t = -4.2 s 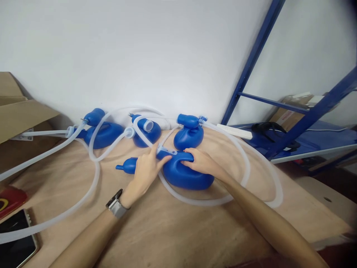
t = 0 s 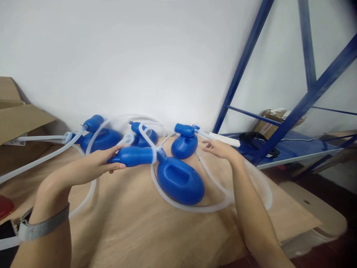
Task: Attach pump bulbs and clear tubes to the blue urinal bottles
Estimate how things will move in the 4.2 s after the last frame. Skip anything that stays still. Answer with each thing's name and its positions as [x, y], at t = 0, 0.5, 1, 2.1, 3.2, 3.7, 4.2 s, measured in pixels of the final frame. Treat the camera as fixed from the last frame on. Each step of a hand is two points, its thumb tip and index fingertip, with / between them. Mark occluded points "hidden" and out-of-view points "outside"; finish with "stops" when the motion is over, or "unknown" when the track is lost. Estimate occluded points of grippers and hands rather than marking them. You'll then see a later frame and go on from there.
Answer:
blue pump bulb with handle: [134, 156] [134, 156] [133, 154] [135, 148] [122, 135] [133, 142] [150, 148]
clear tube with cap: [259, 175] [253, 173] [267, 163] hidden [240, 165] [239, 168] [243, 168]
left hand: [128, 162]/[128, 147] [127, 161]/[125, 147] [125, 161]/[122, 145] [128, 156]/[129, 138] [146, 146]/[156, 134] [153, 149]/[163, 142] [150, 159]/[132, 126]
right hand: [203, 146]/[202, 143] [234, 163]/[232, 159] [243, 135]/[248, 130] unknown

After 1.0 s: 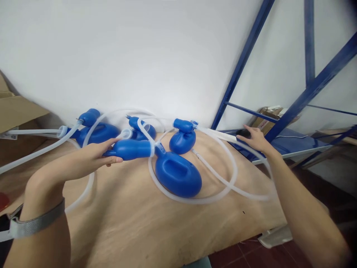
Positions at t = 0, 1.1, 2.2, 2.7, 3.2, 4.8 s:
blue pump bulb with handle: [132, 150] [134, 143] [120, 129] [132, 137] [149, 142] [163, 164]
clear tube with cap: [262, 159] hidden [238, 160] [236, 163] [241, 162] [267, 165]
left hand: [123, 156]/[120, 140] [127, 151]/[127, 133] [145, 141]/[155, 128] [153, 144]/[163, 136] [150, 154]/[131, 119] [147, 168]/[156, 157]

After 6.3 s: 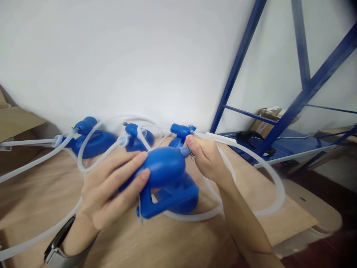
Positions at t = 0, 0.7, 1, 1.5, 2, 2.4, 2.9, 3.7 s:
blue urinal bottle: [181, 197] [181, 197] [181, 197] [181, 197] [181, 197] [181, 197] [181, 197] [175, 188]
blue pump bulb with handle: [157, 170] [134, 149] [126, 144] [131, 149] [130, 149] [138, 152] [135, 150] [154, 158]
clear tube with cap: [271, 171] [254, 173] [244, 170] [252, 170] [259, 160] [253, 165] [260, 169] [260, 171]
left hand: [147, 176]/[151, 170] [142, 160]/[121, 142] [134, 152]/[109, 138] [136, 158]/[115, 141] [136, 159]/[116, 140] [143, 165]/[126, 143] [140, 157]/[124, 139] [154, 169]/[160, 172]
right hand: [190, 135]/[187, 154] [167, 155]/[174, 157] [166, 138]/[156, 142] [168, 142]/[157, 139] [160, 146]/[158, 155] [159, 145]/[158, 158] [162, 144]/[159, 153] [195, 190]/[192, 173]

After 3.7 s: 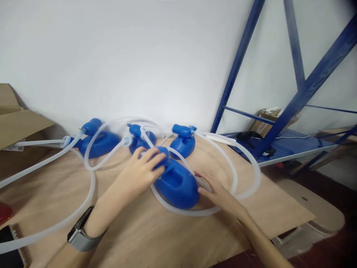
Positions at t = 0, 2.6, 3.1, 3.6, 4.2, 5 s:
blue urinal bottle: [177, 185] [216, 148] [208, 147] [206, 150] stops
blue urinal bottle: [182, 146] [182, 146] [182, 146] [176, 150] [166, 171] [166, 174]
blue pump bulb with handle: [156, 157] [203, 130] stops
blue pump bulb with handle: [182, 130] [182, 130] [182, 130] [173, 135] [160, 152] [161, 154]
clear tube with cap: [253, 162] [263, 117] [260, 122] stops
clear tube with cap: [198, 213] [198, 213] [198, 213] [190, 207] [187, 242] [184, 237]
right hand: [196, 187]/[193, 171] [217, 135]/[218, 138] [214, 127]/[214, 127] [175, 143]/[177, 130] [166, 161]/[164, 144] [164, 164]/[160, 146]

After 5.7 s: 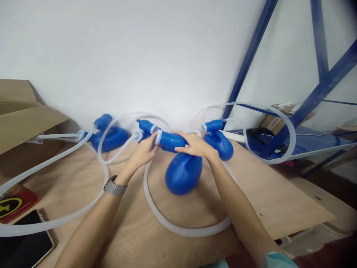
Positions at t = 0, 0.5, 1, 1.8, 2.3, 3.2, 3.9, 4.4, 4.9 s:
blue pump bulb with handle: [172, 141] [186, 141] [186, 135] [189, 136] [166, 135] [166, 133] [179, 131] [188, 135] [178, 128]
clear tube with cap: [195, 233] [190, 255] [190, 250] [194, 252] [193, 250] [215, 235] [215, 237] [208, 234] [217, 228]
white screw ring: [158, 137] [169, 135] [167, 131] [147, 153] [144, 170] stops
translucent lid with strap: [156, 137] [164, 137] [157, 147] [143, 171] stops
left hand: [158, 145]/[161, 135] [145, 143]/[160, 138] unknown
right hand: [173, 149]/[171, 133] [189, 147]/[184, 136] [188, 147]/[188, 123] [190, 147]/[188, 128] [177, 145]/[173, 131] [184, 132]/[179, 133] [168, 151]/[177, 145] [169, 154]/[177, 138] [201, 123]/[202, 133]

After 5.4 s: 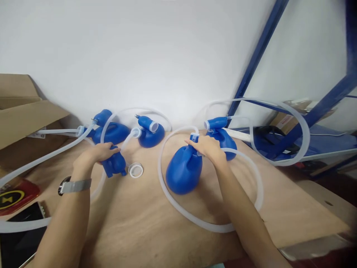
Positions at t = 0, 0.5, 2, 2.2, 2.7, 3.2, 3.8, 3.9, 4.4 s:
blue urinal bottle: [184, 170] [189, 173] [194, 173] [194, 174] [191, 172] [192, 169] stops
blue pump bulb with handle: [114, 162] [113, 194] stops
clear tube with cap: [218, 228] [215, 229] [199, 267] outside [207, 263] stops
white screw ring: [136, 170] [136, 170] hidden hidden [134, 171] [162, 154] [168, 159] [169, 158] [165, 156]
left hand: [123, 147]/[116, 151] [128, 154]/[118, 151] [176, 157]/[163, 162] [174, 160]/[160, 164] [146, 158]/[135, 166] [168, 156]/[164, 147] [175, 158]/[175, 147] [175, 158]/[176, 146] [158, 174]/[158, 150]
right hand: [185, 140]/[196, 144] [182, 146]/[182, 143] [171, 171]/[172, 159] [171, 174]/[170, 162] [172, 172]/[169, 157] [184, 171]/[177, 152] [185, 167]/[183, 152] [185, 167]/[182, 153] [185, 164]/[183, 152]

